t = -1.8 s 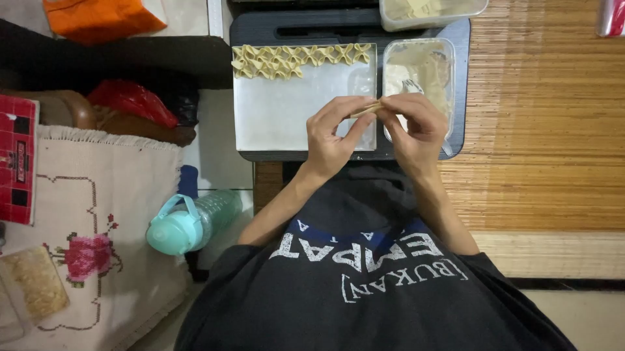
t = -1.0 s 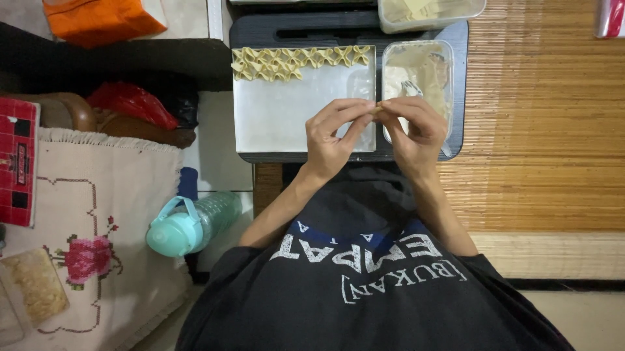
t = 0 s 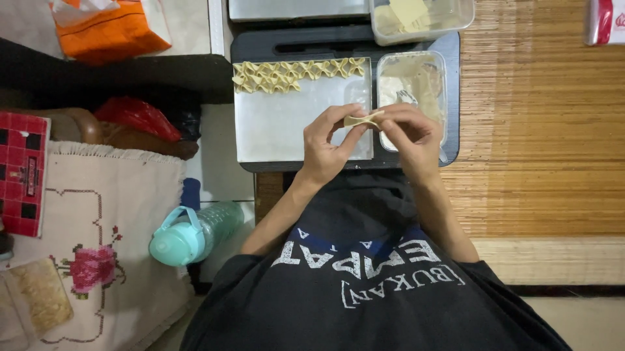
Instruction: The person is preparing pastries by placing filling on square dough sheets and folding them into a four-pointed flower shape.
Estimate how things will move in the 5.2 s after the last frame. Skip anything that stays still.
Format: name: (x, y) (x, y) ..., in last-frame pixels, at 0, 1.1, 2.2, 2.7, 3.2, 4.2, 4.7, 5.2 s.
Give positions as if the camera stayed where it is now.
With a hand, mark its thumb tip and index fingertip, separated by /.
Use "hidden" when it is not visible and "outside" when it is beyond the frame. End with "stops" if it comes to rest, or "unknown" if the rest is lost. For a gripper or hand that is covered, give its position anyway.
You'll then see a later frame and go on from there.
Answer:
yellow dough pastry sheet: (363, 120) (364, 121) (375, 113) (379, 117) (377, 117) (378, 120) (380, 118) (371, 110)
left hand: (370, 124)/(362, 102) (367, 127)/(365, 110) (375, 120)/(365, 99) (378, 125)/(369, 100) (378, 124)/(368, 102) (376, 125)/(362, 99) (378, 139)/(375, 122) (372, 131)/(372, 125)
right hand: (380, 119)/(377, 118) (371, 129)/(379, 113) (385, 116)/(394, 101) (390, 119)/(396, 108) (376, 123)/(386, 107) (377, 123)/(387, 112) (382, 116)/(400, 103) (375, 124)/(379, 116)

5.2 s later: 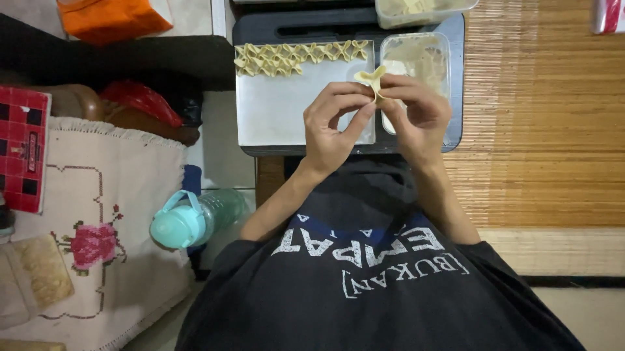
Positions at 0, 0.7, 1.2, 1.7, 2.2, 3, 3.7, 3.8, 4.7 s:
yellow dough pastry sheet: (373, 83) (369, 97) (368, 114) (363, 125) (368, 120) (373, 123) (370, 114) (367, 114) (372, 131)
left hand: (374, 103)/(374, 97) (353, 94)/(372, 77) (358, 110)/(365, 103) (355, 122)/(362, 113) (355, 118)/(363, 108) (369, 126)/(368, 114) (362, 117)/(362, 108) (362, 121)/(360, 112) (372, 133)/(356, 119)
right hand: (377, 98)/(381, 90) (386, 92)/(391, 86) (378, 114)/(383, 105) (370, 132)/(377, 111) (379, 121)/(382, 112) (374, 122)/(377, 113) (375, 122)/(389, 118) (361, 133)/(375, 116) (373, 131)/(374, 124)

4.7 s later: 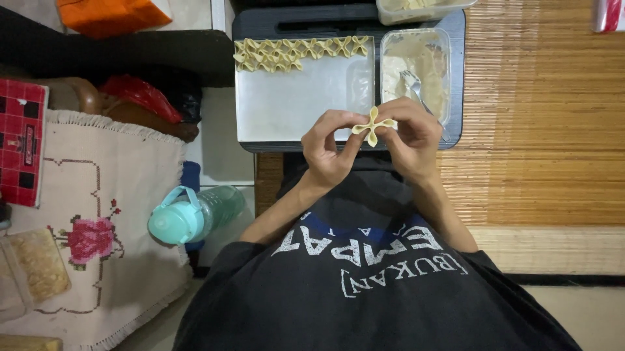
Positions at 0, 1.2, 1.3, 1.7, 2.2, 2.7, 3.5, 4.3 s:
yellow dough pastry sheet: (372, 126) (373, 131) (372, 130) (366, 124) (368, 128) (351, 106) (365, 114) (284, 90)
left hand: (372, 127)/(356, 113) (372, 135)/(356, 117) (372, 132)/(356, 115) (364, 132)/(347, 118) (368, 128)/(348, 112) (348, 110)/(325, 98) (361, 118)/(339, 94) (286, 105)/(265, 96)
right hand: (374, 126)/(374, 119) (371, 129)/(374, 123) (371, 127)/(374, 121) (361, 136)/(377, 121) (365, 131)/(369, 123) (354, 131)/(367, 110) (363, 112)/(364, 104) (283, 88)/(285, 84)

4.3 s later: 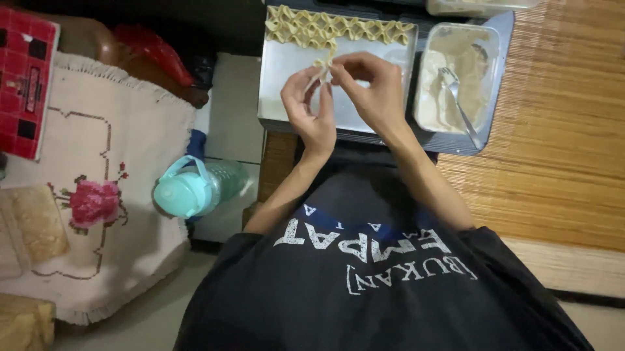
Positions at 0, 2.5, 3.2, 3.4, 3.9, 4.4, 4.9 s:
yellow dough pastry sheet: (323, 69) (274, 44) stops
yellow square dough sheet: hidden outside (437, 39) (425, 55) (397, 97) (409, 99) (408, 99)
metal fork: (460, 107) (460, 107) (460, 107) (460, 107) (460, 107) (485, 107) (505, 75)
left hand: (325, 87)/(305, 74) (309, 73)/(293, 57) (314, 72)/(299, 54) (338, 69)/(335, 53) (394, 89)/(407, 76) (408, 94)/(421, 81) (409, 96)/(419, 79)
right hand: (330, 68)/(331, 64) outside unknown

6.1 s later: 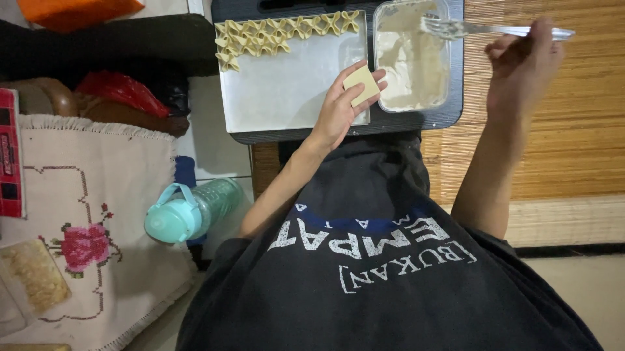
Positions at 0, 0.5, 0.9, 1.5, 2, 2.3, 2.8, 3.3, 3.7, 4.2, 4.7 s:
yellow square dough sheet: (361, 86) (356, 68) (350, 65) (348, 66) (354, 72) (355, 73) (348, 70) (362, 70) (362, 67) stops
metal fork: (496, 30) (443, 58) (429, 63) (422, 67) (416, 72) (421, 69) (468, 42) (462, 33) (455, 31) (449, 34) (458, 35)
left hand: (361, 83)/(368, 63) (340, 68)/(357, 39) (333, 66)/(349, 34) (330, 66)/(343, 36) (335, 69)/(358, 39) (333, 70)/(358, 40) (331, 67)/(346, 42) (351, 64)/(361, 47) (356, 63)/(361, 43) (357, 58)/(364, 39) (352, 57)/(362, 38)
right hand: (542, 17)/(524, 41) (495, 45)/(465, 51) (479, 50)/(449, 57) (459, 67)/(443, 70) (450, 71)/(441, 67) (459, 66)/(454, 65) (513, 39)/(484, 41) (489, 17)/(469, 27) (485, 14)/(464, 25) (480, 18)/(459, 29) (500, 25)/(476, 30)

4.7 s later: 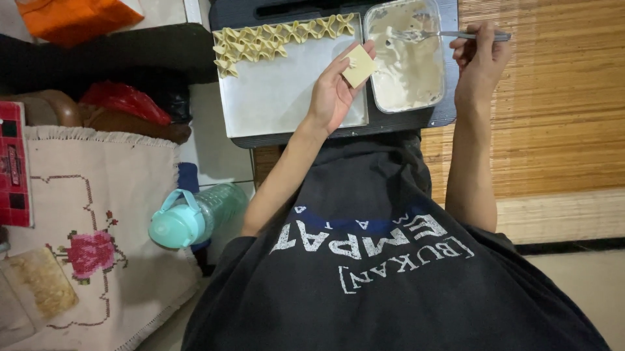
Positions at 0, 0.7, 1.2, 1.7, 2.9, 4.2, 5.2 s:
yellow square dough sheet: (357, 65) (358, 63) (359, 59) (361, 66) (337, 53) (335, 73) (340, 103)
metal fork: (451, 34) (488, 26) (432, 61) (428, 63) (420, 49) (432, 82) (420, 90)
left hand: (347, 59)/(357, 41) (345, 54)/(357, 39) (340, 55)/(358, 25) (344, 64)/(361, 31) (319, 56)/(331, 22) (335, 88)/(323, 51) (344, 113)/(329, 96)
right hand: (492, 23)/(469, 29) (544, 26)/(520, 25) (464, 60)/(462, 64) (463, 63)/(458, 62) (460, 54)/(462, 51) (437, 111)/(437, 91) (343, 110)/(352, 105)

